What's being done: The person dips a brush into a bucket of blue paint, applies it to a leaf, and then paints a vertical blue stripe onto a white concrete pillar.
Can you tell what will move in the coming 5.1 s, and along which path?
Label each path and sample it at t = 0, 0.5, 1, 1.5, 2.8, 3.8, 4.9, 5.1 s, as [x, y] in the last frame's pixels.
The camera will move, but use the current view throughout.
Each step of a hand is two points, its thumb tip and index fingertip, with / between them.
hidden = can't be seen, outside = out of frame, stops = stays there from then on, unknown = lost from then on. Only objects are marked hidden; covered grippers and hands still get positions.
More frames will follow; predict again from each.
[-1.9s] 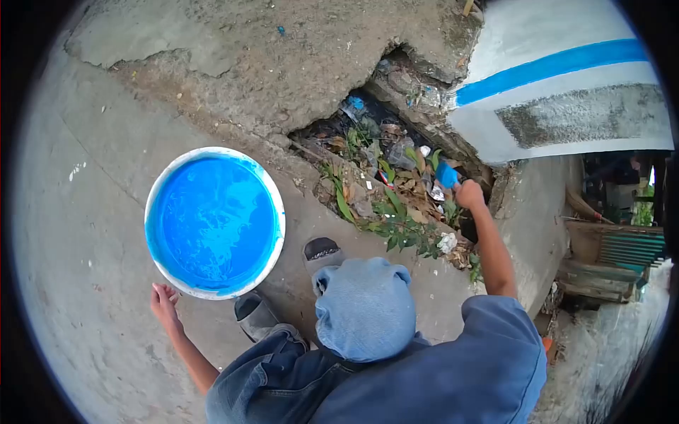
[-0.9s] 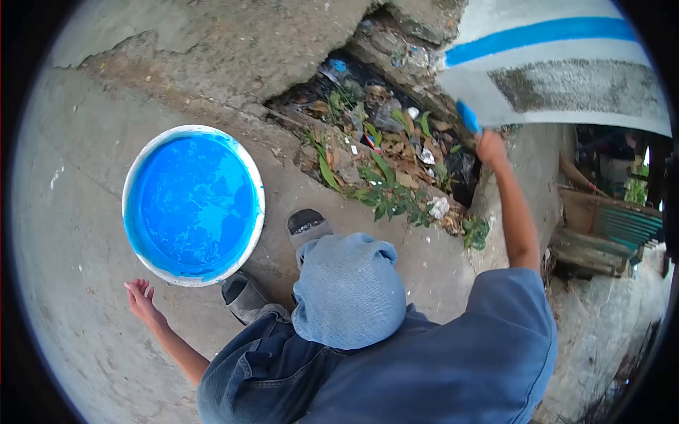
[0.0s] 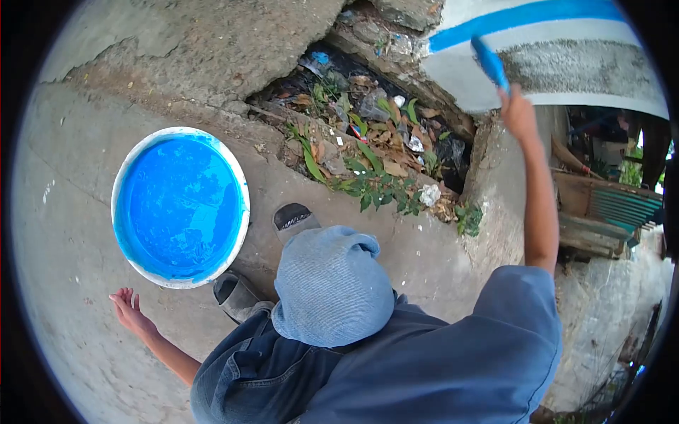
blue paintbrush: [493, 68] [445, 160] [358, 103] [323, 100] [417, 113] [358, 103] [201, 201] [204, 201]
left hand: [111, 295]/[121, 288] [113, 284]/[122, 276] [135, 271]/[143, 268] [138, 267]/[146, 263] [305, 368]/[260, 365] [296, 342]/[246, 332] [212, 217]/[224, 226] [211, 222]/[222, 231]
right hand: [503, 92]/[510, 96] [448, 168]/[456, 175] [383, 124]/[389, 144] [361, 130]/[366, 153] [429, 128]/[438, 134] [369, 122]/[367, 136] [307, 162]/[322, 157] [308, 169]/[323, 163]

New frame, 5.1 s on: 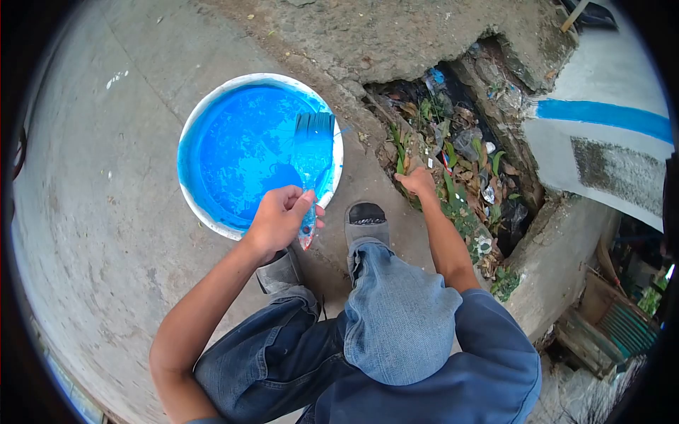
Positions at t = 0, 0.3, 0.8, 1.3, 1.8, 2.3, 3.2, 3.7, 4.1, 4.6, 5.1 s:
blue paintbrush: [311, 167] [294, 168] [265, 173] [317, 186] [345, 184] [356, 179] [355, 170] [365, 170] [370, 175] [369, 178] [361, 171]
long green leaf: [401, 162] [401, 162] [391, 137] [312, 151] [394, 120] [373, 129] [399, 132] [408, 137] [392, 129] [386, 127] [423, 115]
left hand: [310, 192]/[314, 205] [295, 195]/[299, 207] [263, 208]/[267, 220] [311, 214]/[307, 227] [331, 222]/[320, 231] [339, 210]/[327, 217] [338, 204]/[327, 209] [346, 206]/[333, 210] [352, 208]/[340, 210] [352, 210]/[339, 212] [338, 206]/[326, 210]
right hand: [399, 178]/[413, 178] [399, 179]/[414, 176] [404, 155]/[409, 153] [349, 161]/[362, 156] [409, 134]/[422, 133] [382, 154]/[397, 155] [403, 151]/[416, 158] [413, 149]/[425, 160] [401, 157]/[415, 164] [397, 153]/[413, 161] [425, 139]/[421, 151]

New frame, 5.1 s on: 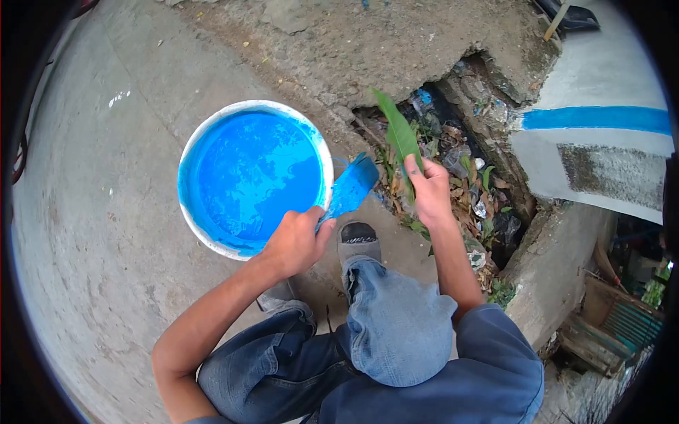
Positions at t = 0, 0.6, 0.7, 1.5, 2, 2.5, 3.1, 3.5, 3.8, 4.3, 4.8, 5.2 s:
blue paintbrush: [348, 191] [330, 177] [328, 172] [331, 182] [329, 187] [343, 187] [349, 178] [350, 186] [348, 182] [343, 184] [341, 183] [328, 179]
long green leaf: [400, 136] [404, 146] [400, 150] [371, 163] [363, 170] [378, 160] [385, 156] [372, 160] [389, 153] [403, 159] [387, 155] [422, 144]
left hand: [328, 223]/[317, 228] [314, 210]/[306, 213] [312, 208]/[304, 211] [314, 214]/[306, 221] [314, 216]/[305, 224] [324, 220]/[314, 221] [329, 211]/[320, 216] [337, 210]/[328, 212] [330, 215]/[321, 217] [324, 213]/[314, 221] [321, 215]/[314, 222] [317, 213]/[314, 223]
right hand: [406, 158]/[403, 170] [415, 174]/[418, 164] [422, 170]/[426, 164] [375, 171]/[383, 174] [366, 172]/[378, 171] [376, 160]/[393, 166] [383, 157]/[403, 166] [371, 162]/[391, 169] [384, 154]/[404, 165] [400, 156]/[417, 171] [383, 155]/[405, 164] [439, 152]/[451, 153]

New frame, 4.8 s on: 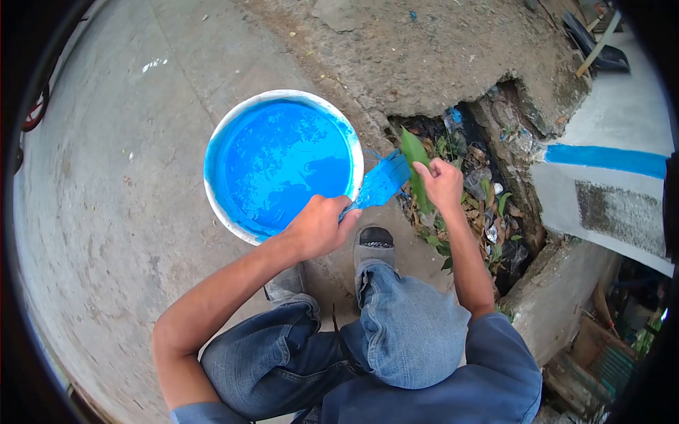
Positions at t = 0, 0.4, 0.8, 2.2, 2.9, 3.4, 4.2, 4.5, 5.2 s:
blue paintbrush: [378, 185] [367, 179] [330, 170] [332, 166] [347, 161] [361, 166] [355, 171] stops
long green leaf: [417, 166] [452, 160] [436, 147] stops
left hand: [355, 212]/[345, 219] [352, 210]/[345, 220] [327, 202]/[333, 203] [280, 219]/[285, 225] [285, 216]/[289, 223] [281, 212]/[286, 218] [281, 211]/[287, 219] [282, 211]/[287, 219] [273, 194]/[279, 202]
right hand: [417, 166]/[436, 177] [469, 171]/[479, 174] [338, 224]/[338, 224] [335, 158]/[351, 164] [359, 155]/[372, 161] [398, 161]/[396, 174] [392, 169]/[389, 182] [385, 179]/[382, 187] [391, 178]/[389, 187]

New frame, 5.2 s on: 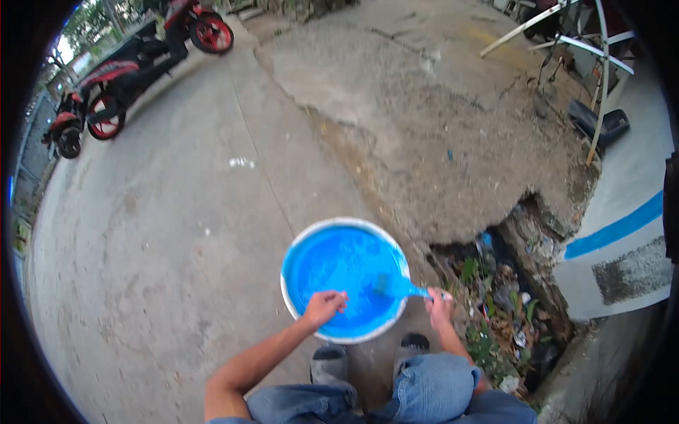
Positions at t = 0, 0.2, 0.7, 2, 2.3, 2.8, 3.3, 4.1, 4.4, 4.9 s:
blue paintbrush: [402, 287] [404, 289] [400, 294] [395, 300] [391, 301] [394, 298] [623, 215] hidden hidden hidden
left hand: [345, 294]/[347, 301] [353, 276]/[357, 280] [353, 257]/[360, 262] [357, 260]/[361, 267] [356, 261]/[360, 267] [359, 259]/[363, 268] [390, 164]/[403, 191] unknown
right hand: [431, 290]/[429, 297] [429, 290]/[430, 298] [426, 296]/[425, 305] [421, 298]/[421, 307] [417, 299]/[413, 307] [419, 298]/[414, 304] [643, 241]/[642, 258] unknown

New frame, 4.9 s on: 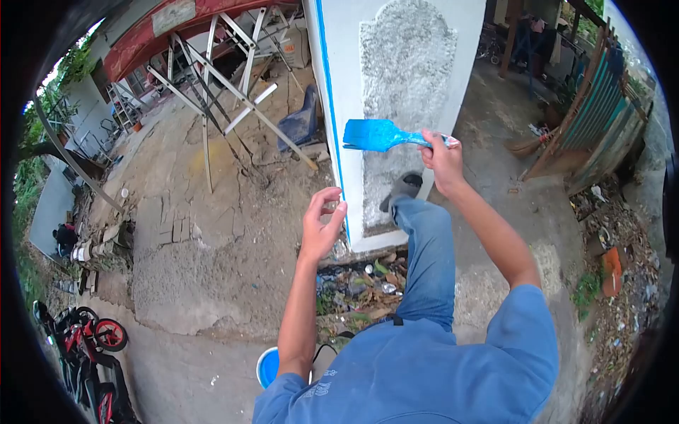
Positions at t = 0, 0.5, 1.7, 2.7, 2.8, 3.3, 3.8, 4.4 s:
blue paintbrush: [390, 136] [372, 95] [361, 101] [357, 43] [356, 70] [362, 108] [355, 31] [361, 123]
left hand: [344, 206]/[340, 193] [358, 184]/[359, 181] [352, 193]/[352, 192] [355, 208]/[356, 207] [353, 209]/[354, 208] [358, 211]/[358, 211] [365, 210]/[365, 210] [356, 217]/[356, 217]
right hand: [425, 134]/[424, 148] [393, 106]/[401, 100] [389, 119]/[391, 114] [380, 66]/[382, 64] [375, 95]/[380, 92] [380, 123]/[383, 117] [374, 52]/[385, 51] [378, 139]/[380, 133]

